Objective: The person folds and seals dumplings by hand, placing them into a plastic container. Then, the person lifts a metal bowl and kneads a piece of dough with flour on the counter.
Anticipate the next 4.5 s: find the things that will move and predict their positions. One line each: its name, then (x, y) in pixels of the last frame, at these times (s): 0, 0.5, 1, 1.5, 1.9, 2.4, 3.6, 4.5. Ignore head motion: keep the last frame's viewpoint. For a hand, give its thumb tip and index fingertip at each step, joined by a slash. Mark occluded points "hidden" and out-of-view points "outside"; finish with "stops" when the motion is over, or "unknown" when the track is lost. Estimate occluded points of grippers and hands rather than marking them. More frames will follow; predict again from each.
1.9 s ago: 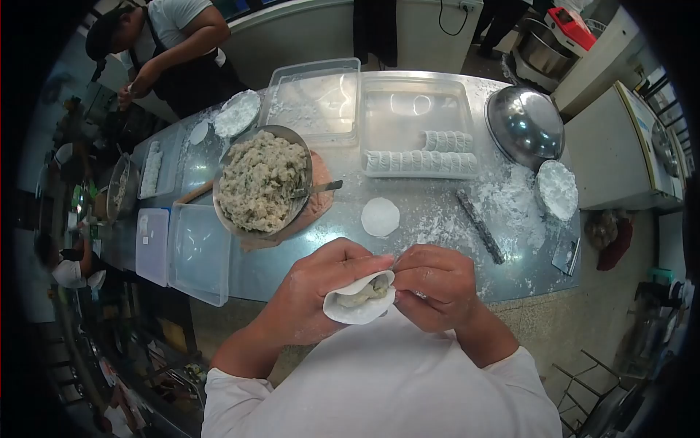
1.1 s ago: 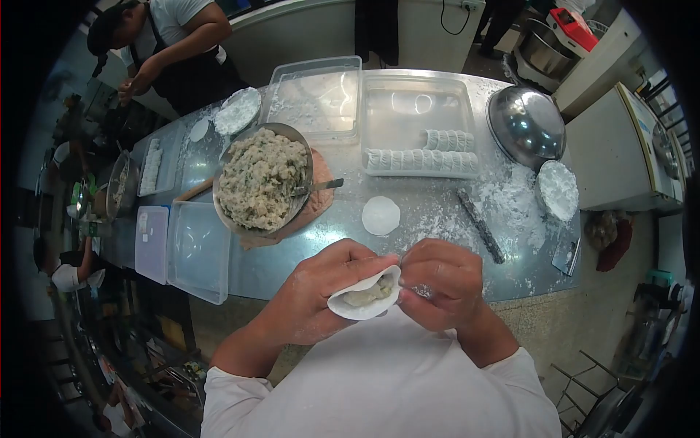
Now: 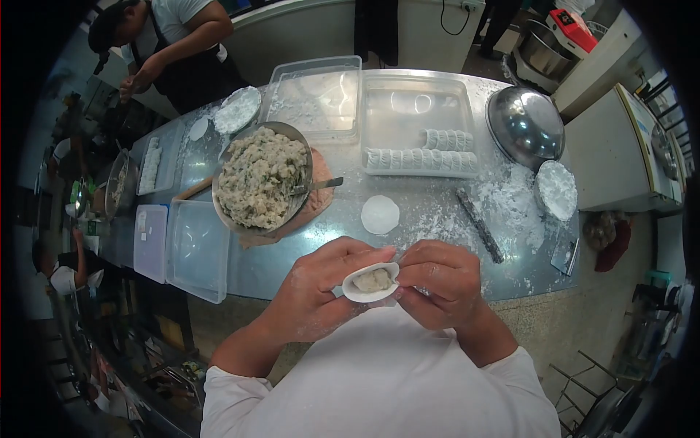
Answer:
white filled dumpling: (371, 285) (371, 279) (374, 284) (382, 283) (383, 280) (384, 280) (386, 289) (389, 280)
left hand: (379, 297)/(395, 246) (373, 292)/(392, 243) (374, 295)/(401, 247) (371, 295)/(402, 246) (372, 291)/(393, 249) (370, 286)/(387, 244) (378, 288)/(402, 249) (379, 279)/(394, 250)
right hand: (391, 286)/(399, 277) (395, 287)/(401, 277) (395, 283)/(401, 275) (399, 275)/(406, 266) (395, 281)/(401, 273) (392, 282)/(403, 274) (397, 274)/(404, 270) (399, 271)/(408, 263)

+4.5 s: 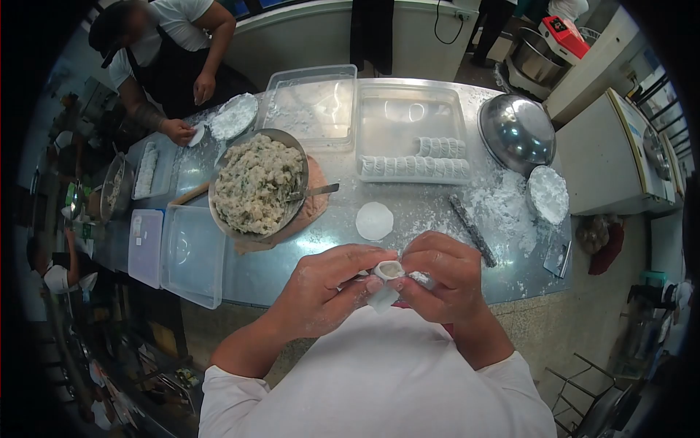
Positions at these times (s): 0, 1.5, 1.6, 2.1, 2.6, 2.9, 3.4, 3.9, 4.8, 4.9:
white filled dumpling: (386, 281) (384, 289) (384, 289) (383, 287) (381, 292) (382, 291) (379, 278) (391, 237) (399, 197) (406, 176)
left hand: (376, 281)/(391, 252) (377, 278)/(390, 256) (380, 276)/(387, 262) (380, 275)/(390, 256) (381, 276)/(390, 261) (379, 275)/(388, 260) (379, 261)/(387, 249) (374, 235)/(375, 199) (407, 209)/(399, 183) (416, 183)/(408, 162)
right hand: (396, 273)/(404, 264) (391, 280)/(400, 274) (390, 279)/(398, 273) (390, 280)/(398, 272) (390, 275)/(398, 272) (391, 275)/(398, 269) (393, 262)/(395, 256) (414, 219)/(389, 210) (434, 223)/(420, 223) (440, 225)/(427, 227)

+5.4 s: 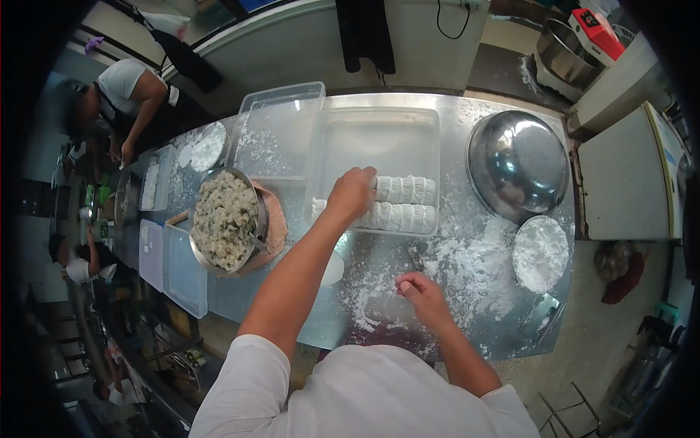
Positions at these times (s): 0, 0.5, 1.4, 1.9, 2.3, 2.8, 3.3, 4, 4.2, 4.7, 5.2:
round white dumpling wrapper: (331, 268) (331, 268) (331, 267) (348, 323) (320, 310) (313, 295) (299, 304) (256, 298) (249, 291) (242, 283) (245, 298)
metal filling spreader: (260, 242) (260, 242) (260, 242) (260, 242) (260, 242) (260, 242) (250, 246) (257, 234) (259, 245) (260, 252) (261, 284)
left hand: (370, 191)/(370, 169) (355, 216)/(354, 194) (328, 258)/(330, 245) (343, 310)/(349, 295) (288, 270)/(333, 274) (275, 264)/(316, 265) (283, 288)/(300, 284) (237, 290)/(249, 281) (231, 284)/(240, 275) (222, 277)/(234, 267) (225, 286)/(241, 279)
right hand: (401, 280)/(396, 278) (400, 280)/(398, 273) (354, 342)/(358, 332) (343, 318)/(353, 299) (319, 306)/(328, 288) (290, 331)/(303, 294) (248, 269)/(242, 252) (253, 238)/(250, 239) (258, 244)/(255, 246) (261, 252)/(254, 252) (269, 281)/(264, 278)

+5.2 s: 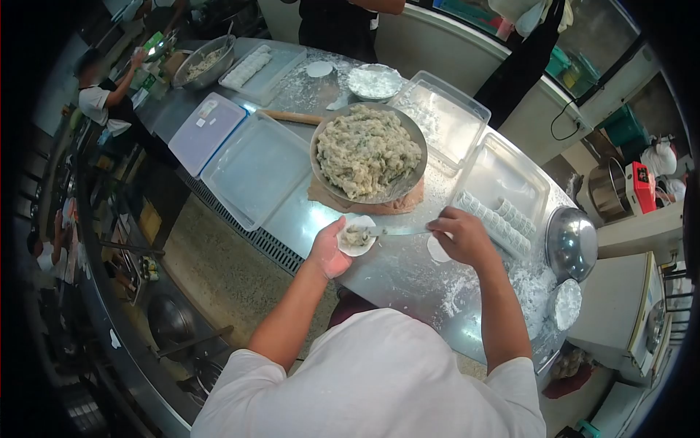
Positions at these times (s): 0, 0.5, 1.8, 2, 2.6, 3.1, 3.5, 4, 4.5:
round white dumpling wrapper: (357, 235) (358, 236) (348, 225) (353, 224) (361, 234) (346, 222) (378, 235) (416, 277) (425, 292)
metal filling spreader: (402, 230) (402, 229) (400, 199) (401, 199) (402, 232) (404, 197) (419, 198) stops
left hand: (342, 212)/(363, 215) (344, 213)/(363, 217) (332, 209)/(345, 208) (335, 206)/(350, 206) (348, 210)/(369, 213) (327, 203)/(345, 200) (355, 213)/(381, 211) (424, 278)/(434, 245) (439, 314)/(453, 265)
right hand: (437, 231)/(431, 226) (435, 234)/(429, 230) (439, 195)/(430, 195) (438, 195)/(430, 195) (433, 230)/(428, 227) (427, 200)/(427, 196) (397, 248)/(399, 241) (440, 289)/(449, 266) (451, 290)/(463, 283)

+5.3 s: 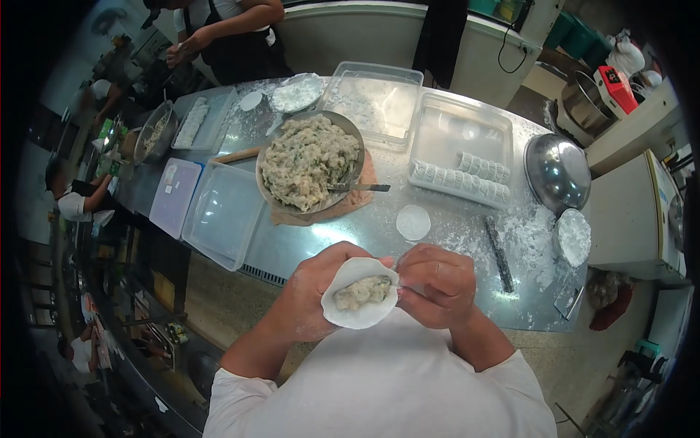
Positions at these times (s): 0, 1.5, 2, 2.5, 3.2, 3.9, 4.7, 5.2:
round white dumpling wrapper: (360, 293) (371, 294) (374, 294) (373, 283) (380, 283) (386, 280) (389, 282) (393, 281)
left hand: (382, 310)/(390, 259) (387, 307)/(402, 256) (389, 306)/(404, 253) (387, 302)/(401, 248) (392, 298)/(402, 248) (392, 297)/(404, 247) (375, 293)/(407, 249) (374, 290)/(408, 247)
right hand: (391, 286)/(401, 275) (398, 291)/(404, 281) (399, 291)/(405, 281) (397, 291)/(405, 281) (400, 286)/(408, 276) (403, 282)/(409, 271) (404, 278)/(412, 268) (403, 277)/(413, 266)

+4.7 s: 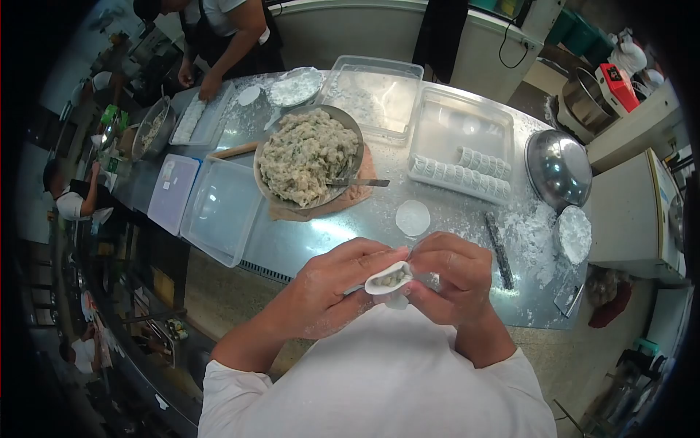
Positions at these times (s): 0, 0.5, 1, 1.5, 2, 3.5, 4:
left hand: (374, 291)/(407, 246) (373, 289)/(408, 245) (378, 287)/(403, 248) (385, 280)/(399, 249) (385, 275)/(403, 240) stops

